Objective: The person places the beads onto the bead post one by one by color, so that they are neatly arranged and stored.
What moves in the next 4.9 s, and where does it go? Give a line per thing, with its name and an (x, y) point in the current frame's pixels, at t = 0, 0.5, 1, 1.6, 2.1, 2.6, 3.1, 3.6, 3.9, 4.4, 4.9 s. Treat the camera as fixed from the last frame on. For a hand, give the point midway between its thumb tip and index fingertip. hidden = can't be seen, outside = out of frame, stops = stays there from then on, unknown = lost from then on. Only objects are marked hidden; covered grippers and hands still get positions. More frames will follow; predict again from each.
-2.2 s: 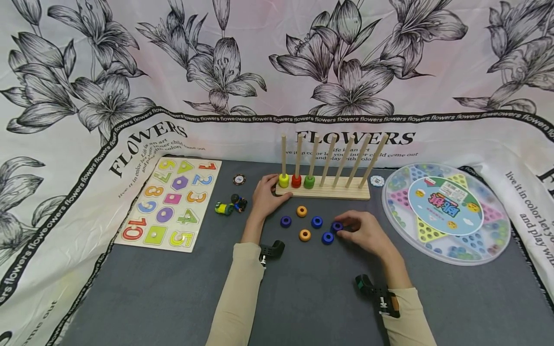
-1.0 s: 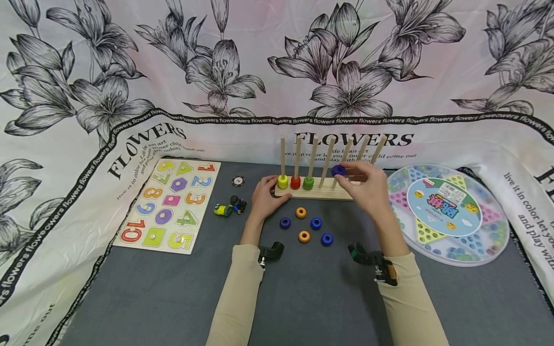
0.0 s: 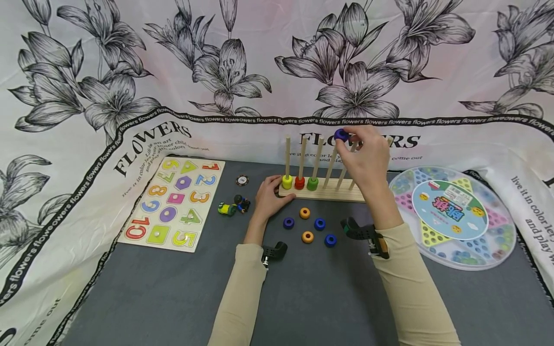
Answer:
purple ring bead: (341, 136) (325, 186) stops
purple ring bead: (289, 223) (289, 223) (289, 223) (289, 223) (289, 223) (288, 223) (287, 223) (296, 209) (306, 199) (320, 173) (338, 144)
right hand: (345, 134) (346, 142) (342, 170) (317, 194) (297, 210) (290, 218) (291, 221) (299, 208) (309, 198) (324, 173) (342, 144)

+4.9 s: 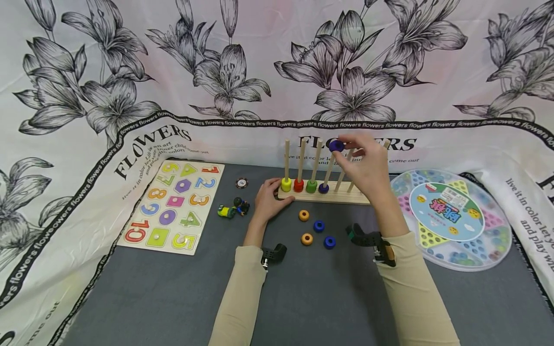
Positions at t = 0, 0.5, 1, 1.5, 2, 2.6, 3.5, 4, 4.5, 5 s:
purple ring bead: (336, 146) (339, 138) (325, 184) stops
blue ring bead: (319, 226) (319, 226) (319, 226) (319, 226) (319, 226) (319, 225) (331, 201) (351, 165) (359, 139) (337, 188)
right hand: (340, 146) (343, 137) (346, 146) (333, 183) (325, 203) (320, 222) (333, 199) (354, 163) (363, 135) (360, 139)

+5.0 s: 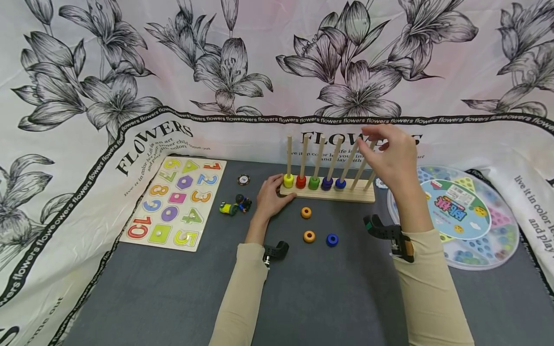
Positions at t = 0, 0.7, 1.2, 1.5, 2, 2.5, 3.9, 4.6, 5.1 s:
blue ring bead: (332, 239) (332, 239) (332, 239) (332, 239) (332, 240) (336, 230) (362, 136) (341, 182) (341, 182)
right hand: (364, 135) (353, 185) (337, 216) (334, 228) (333, 237) (338, 227) (366, 135) (351, 155) (319, 194)

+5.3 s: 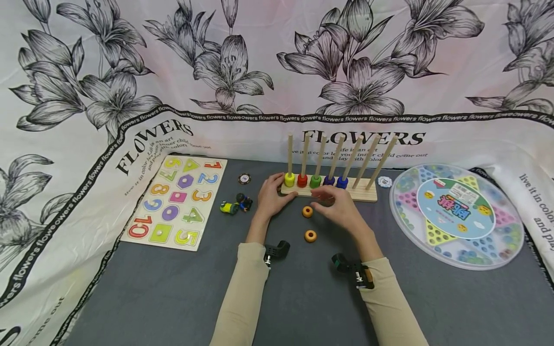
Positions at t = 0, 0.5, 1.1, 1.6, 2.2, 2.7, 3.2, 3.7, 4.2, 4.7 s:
orange ring bead: (307, 211) (308, 211) (321, 201) (354, 188) (376, 158) (381, 135) (354, 187) stops
right hand: (315, 198) (310, 208) (324, 198) (356, 185) (379, 157) (385, 133) (382, 138) (359, 178) (331, 204) (316, 225)

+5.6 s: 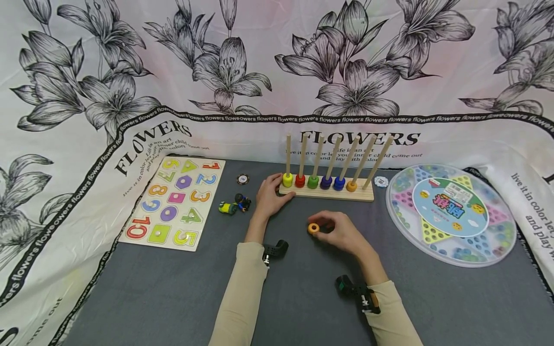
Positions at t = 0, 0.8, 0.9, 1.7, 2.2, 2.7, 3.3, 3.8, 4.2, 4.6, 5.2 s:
orange ring bead: (313, 229) (336, 218) (339, 215) (362, 188) (369, 172) (373, 161) (378, 144) (377, 132) (354, 181) stops
right hand: (314, 226) (338, 215) (341, 213) (364, 186) (370, 169) (375, 159) (379, 142) (379, 130) (383, 131) (390, 136) (390, 158)

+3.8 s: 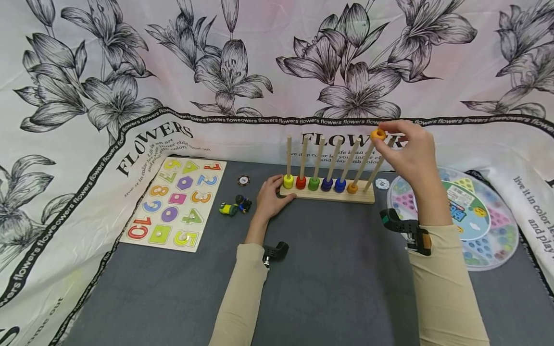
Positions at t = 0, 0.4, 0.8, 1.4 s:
orange ring bead: (378, 135) (355, 183) stops
right hand: (380, 132) (384, 133) (391, 138) (391, 160)

